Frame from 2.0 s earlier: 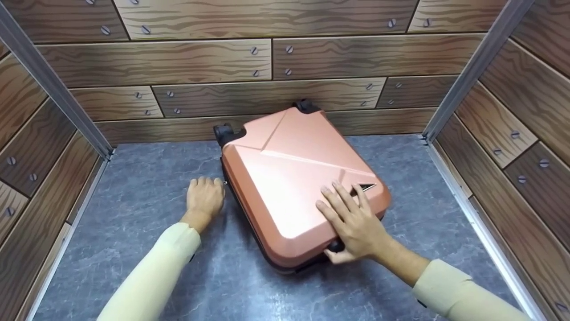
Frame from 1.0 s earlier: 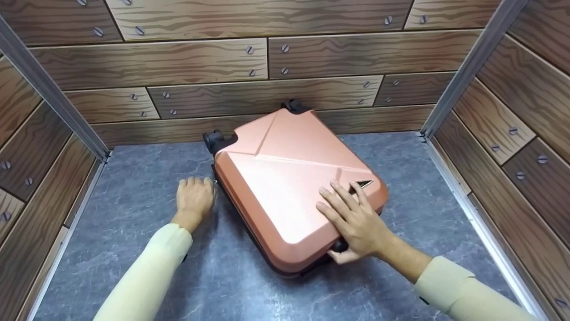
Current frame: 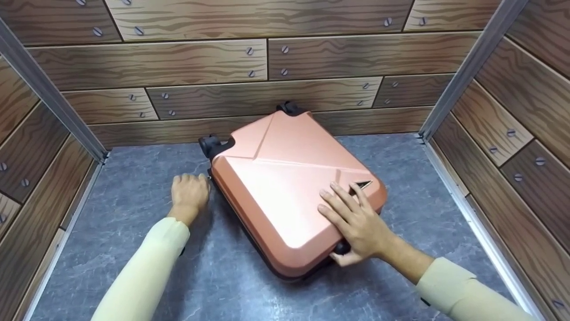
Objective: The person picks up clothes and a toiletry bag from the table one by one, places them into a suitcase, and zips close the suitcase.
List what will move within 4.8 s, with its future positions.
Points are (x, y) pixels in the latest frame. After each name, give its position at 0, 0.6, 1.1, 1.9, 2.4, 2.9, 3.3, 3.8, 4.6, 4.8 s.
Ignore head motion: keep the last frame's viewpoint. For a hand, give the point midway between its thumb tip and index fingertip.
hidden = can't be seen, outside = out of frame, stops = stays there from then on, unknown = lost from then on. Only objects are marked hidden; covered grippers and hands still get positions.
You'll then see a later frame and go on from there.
rose-gold hard-shell suitcase: (295, 187) (295, 188) (295, 190) (299, 192) (300, 191) (304, 189) (308, 188) (312, 187) (322, 180) (323, 179)
left hand: (215, 187) (214, 181) (212, 192) (212, 214) (216, 215) (222, 222) (227, 229) (232, 239) (256, 245) (260, 245)
right hand: (332, 232) (332, 232) (340, 231) (361, 222) (364, 219) (371, 212) (375, 207) (379, 202) (388, 172) (389, 169)

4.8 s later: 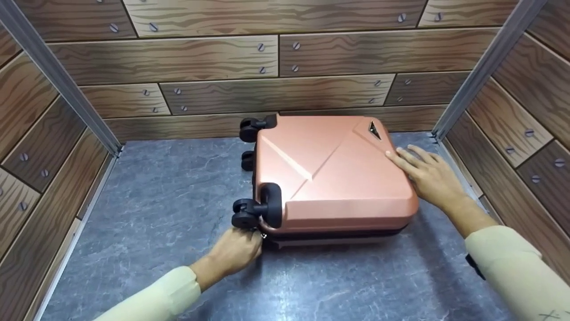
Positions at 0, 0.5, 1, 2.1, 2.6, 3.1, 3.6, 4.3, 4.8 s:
left hand: (268, 240) (267, 240) (269, 238) (267, 242) (267, 244) (269, 242) (267, 242) (259, 234) (257, 230)
right hand: (400, 167) (385, 171) (349, 183) (312, 190) (292, 199) (277, 201) stops

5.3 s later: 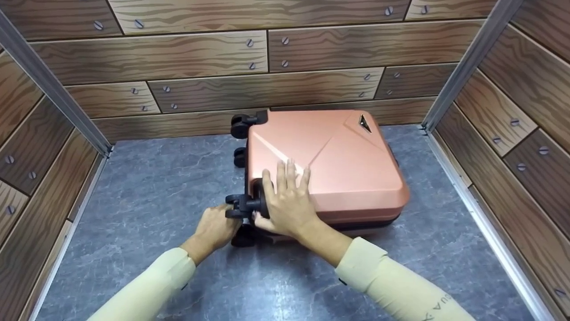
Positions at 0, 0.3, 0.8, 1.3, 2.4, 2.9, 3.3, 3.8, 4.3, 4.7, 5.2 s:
rose-gold hard-shell suitcase: (323, 171) (323, 171) (322, 171) (322, 171) (322, 171) (321, 171) (322, 171) (322, 172) (320, 174) (313, 171) (307, 170)
left hand: (249, 221) (247, 220) (247, 215) (246, 206) (247, 193) (247, 187) (247, 183) (248, 176) (246, 186) (242, 200) (246, 219)

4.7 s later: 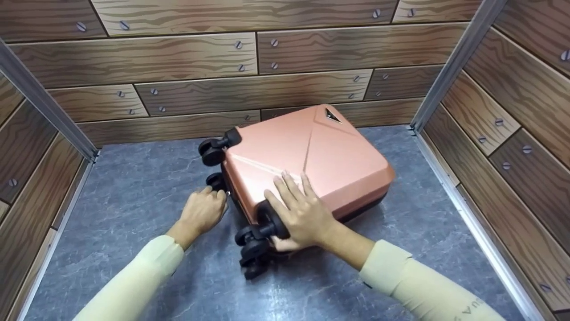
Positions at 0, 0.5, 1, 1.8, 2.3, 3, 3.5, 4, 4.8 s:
rose-gold hard-shell suitcase: (304, 173) (298, 172) (295, 173) stops
left hand: (233, 204) (238, 223) (253, 244) (278, 241) (278, 241) (266, 241) (258, 240) (250, 239) (242, 236)
right hand: (278, 216) (297, 225) (322, 228) (349, 204) (345, 200) stops

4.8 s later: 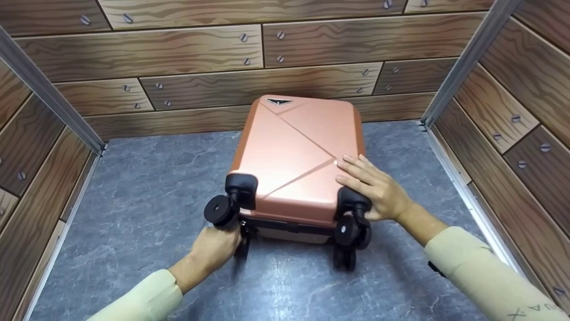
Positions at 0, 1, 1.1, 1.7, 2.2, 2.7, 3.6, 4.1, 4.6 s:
rose-gold hard-shell suitcase: (297, 166) (298, 166) (298, 166) (297, 165) (296, 164) (298, 163) (313, 154) stops
left hand: (246, 233) (235, 227) (234, 225) (231, 213) (233, 199) (236, 195) (246, 201) (272, 161) unknown
right hand: (352, 199) (351, 199) (351, 198) (349, 198) (349, 196) (350, 196) (386, 166) (395, 152) unknown

